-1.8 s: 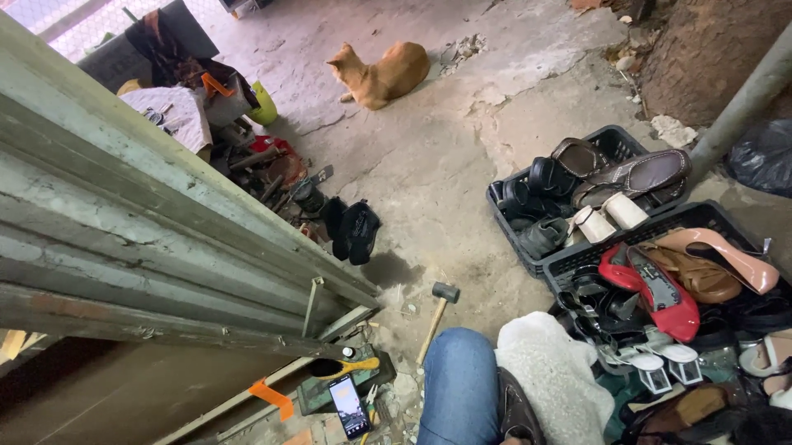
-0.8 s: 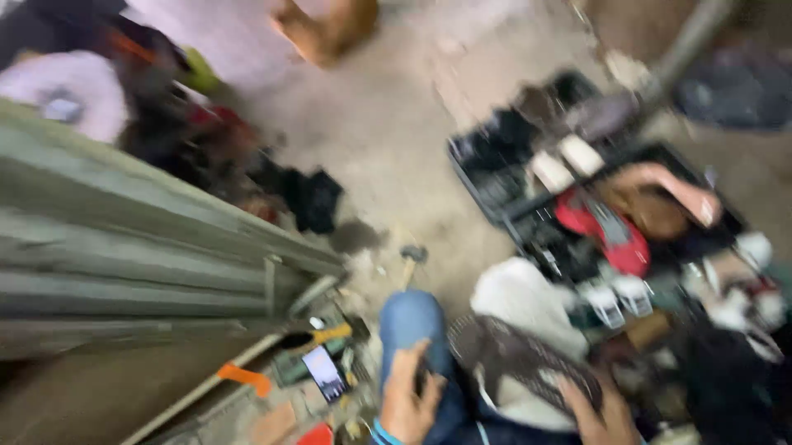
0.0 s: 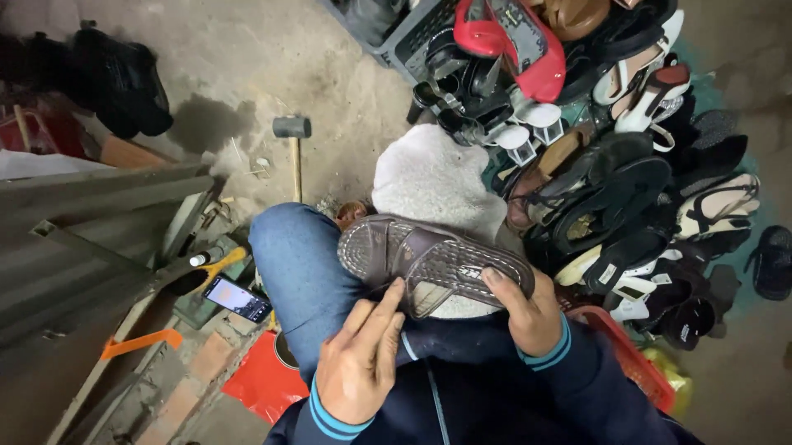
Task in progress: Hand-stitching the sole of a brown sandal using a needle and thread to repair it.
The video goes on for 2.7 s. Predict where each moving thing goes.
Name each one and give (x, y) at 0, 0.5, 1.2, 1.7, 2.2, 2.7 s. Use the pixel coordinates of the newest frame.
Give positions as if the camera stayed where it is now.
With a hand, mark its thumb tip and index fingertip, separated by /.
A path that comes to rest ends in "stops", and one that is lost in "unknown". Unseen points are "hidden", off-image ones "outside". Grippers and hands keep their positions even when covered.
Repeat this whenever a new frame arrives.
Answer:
left hand: (394, 320)/(398, 281) (425, 341)/(437, 297) (422, 315)/(425, 275) (420, 312)/(423, 272) (414, 312)/(419, 271) (412, 310)/(418, 271)

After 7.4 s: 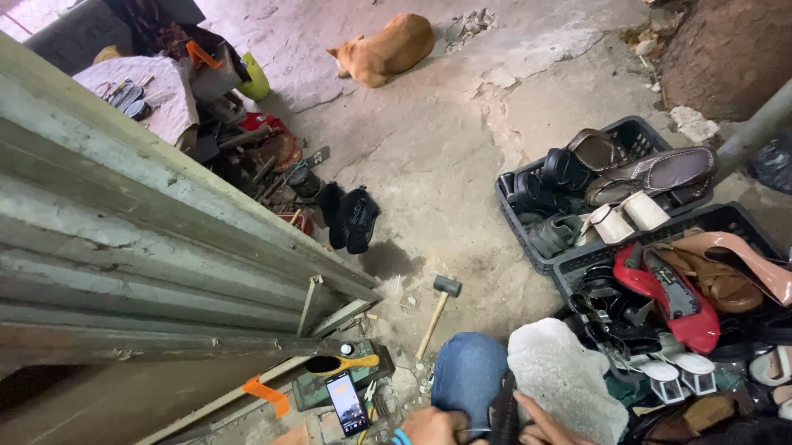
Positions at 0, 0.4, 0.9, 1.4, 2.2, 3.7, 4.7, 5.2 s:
brown sandal: (504, 410) (490, 424) (490, 424) outside outside (532, 433) (513, 435) (513, 435)
stitching awl: hidden outside (447, 438) (446, 433) hidden hidden hidden outside
dark thread: hidden hidden (469, 419) (463, 418) hidden hidden hidden (653, 436)
left hand: (491, 439)/outside outside (457, 437)/outside (454, 439)/outside (475, 426)/(473, 441) outside/(514, 429) outside (389, 444)/outside
right hand: (529, 440)/(517, 395) outside/(533, 422) (548, 444)/(539, 419) (485, 423)/(484, 423) (478, 434)/(481, 401) outside outside (699, 436)/(693, 427)

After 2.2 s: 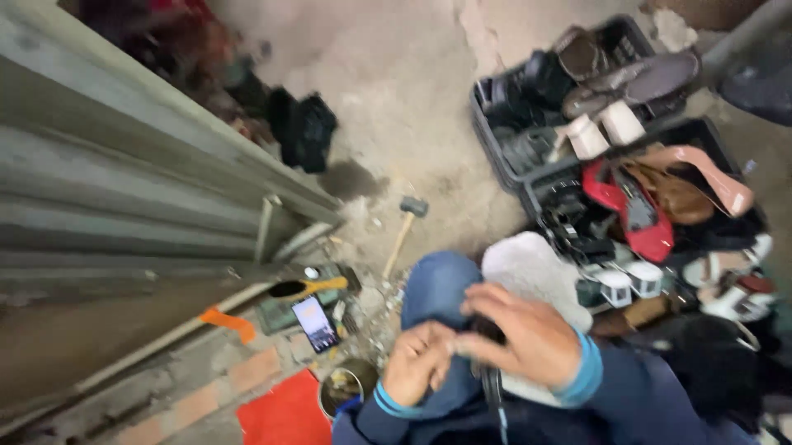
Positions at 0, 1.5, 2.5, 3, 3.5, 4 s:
brown sandal: (489, 368) (505, 342) (492, 345) (492, 345) (492, 345) (502, 346)
stitching awl: hidden hidden hidden (339, 374) (406, 383) (485, 394)
dark thread: hidden hidden hidden (621, 339) (516, 333) (422, 329)
left hand: (455, 339)/(452, 353) (483, 359)/(487, 339) (432, 387)/(435, 395) (365, 361)/(344, 387) (455, 362)/(447, 323) (497, 385)/(499, 357)
right hand: (461, 347)/(463, 317) (508, 368)/(523, 365) (520, 371)/(509, 358) (654, 334)/(648, 327) (510, 354)/(520, 349) (522, 425)/(518, 353)

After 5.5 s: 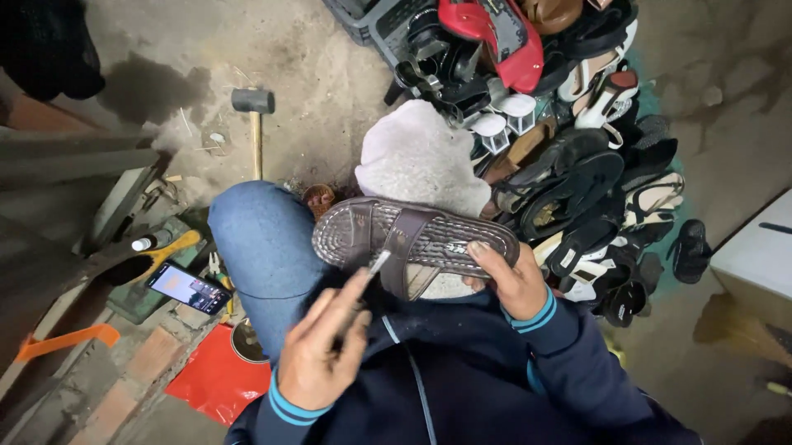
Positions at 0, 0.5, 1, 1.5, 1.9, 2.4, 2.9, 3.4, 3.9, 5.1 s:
brown sandal: (415, 242) (418, 240) (419, 240) (417, 253) (404, 249) (399, 261) (390, 255) (389, 254) (393, 251) (371, 270)
left hand: (364, 318)/(367, 273) (410, 292)/(417, 254) (410, 293)/(420, 254) (386, 298)/(398, 262) (389, 295)/(403, 257) (375, 299)/(387, 268) (371, 295)/(383, 266) (370, 293)/(383, 257) (374, 290)/(384, 261) (327, 289)/(343, 274)
right hand: (470, 249)/(469, 277) (471, 247)/(465, 269) (473, 248)/(466, 260) (438, 290)/(439, 267) (425, 294)/(435, 265) (417, 307)/(419, 271) (410, 312)/(419, 258) (401, 310)/(419, 254) (396, 309)/(422, 252) (399, 320)/(416, 278)

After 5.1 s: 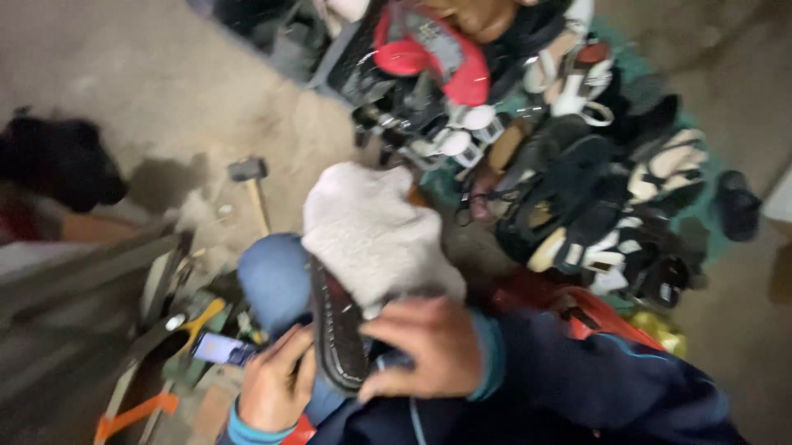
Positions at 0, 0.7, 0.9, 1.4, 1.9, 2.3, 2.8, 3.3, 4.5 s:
brown sandal: (338, 326) (340, 321) (339, 322) (338, 321) (334, 328) (329, 330) (299, 369) (348, 344) (361, 306)
stitching awl: hidden hidden hidden (330, 332) (300, 362) (280, 384) hidden hidden (331, 353)
dark thread: hidden hidden hidden hidden hidden hidden (316, 332) (313, 337) (278, 343)
left hand: (311, 347)/(325, 329) (324, 333)/(328, 335) (324, 335)/(326, 338) (331, 342)/(335, 343) (328, 340)/(319, 346) (295, 381)/(280, 405) (268, 372)/(315, 385) (285, 356)/(321, 372) (338, 335)/(330, 359)
right hand: (361, 376)/(376, 329) (386, 325)/(383, 329) (396, 330)/(392, 330) (366, 319)/(358, 319) (354, 327)/(327, 299) (370, 334)/(349, 327) (301, 386)/(294, 365) (307, 338)/(317, 327) (394, 332)/(436, 321)

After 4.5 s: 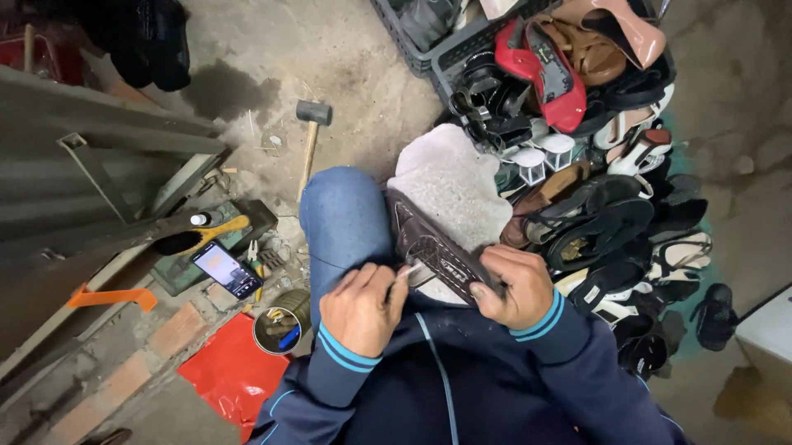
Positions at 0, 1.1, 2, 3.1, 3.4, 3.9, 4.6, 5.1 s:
brown sandal: (439, 251) (445, 244) (437, 249) (442, 247) (448, 252) (484, 267) (485, 361) (431, 293)
stitching awl: (394, 284) hidden (411, 311) (439, 309) (449, 315) (448, 399) (385, 431) (368, 373)
dark thread: (332, 263) (357, 316) (484, 245) (339, 280) (339, 280) hidden hidden hidden
left hand: (407, 270)/(390, 290) (309, 294)/(328, 304) (423, 306)/(441, 287) (441, 308)/(454, 265) (456, 311)/(462, 270) (467, 390)/(484, 363) (415, 426)/(423, 398) (382, 385)/(379, 333)
right hand: (472, 280)/(500, 289) (500, 273)/(511, 278) (538, 221)/(541, 244) (493, 303)/(534, 299) (491, 292)/(501, 284) (550, 319)/(532, 324) (565, 423)/outside (497, 326)/(499, 361)

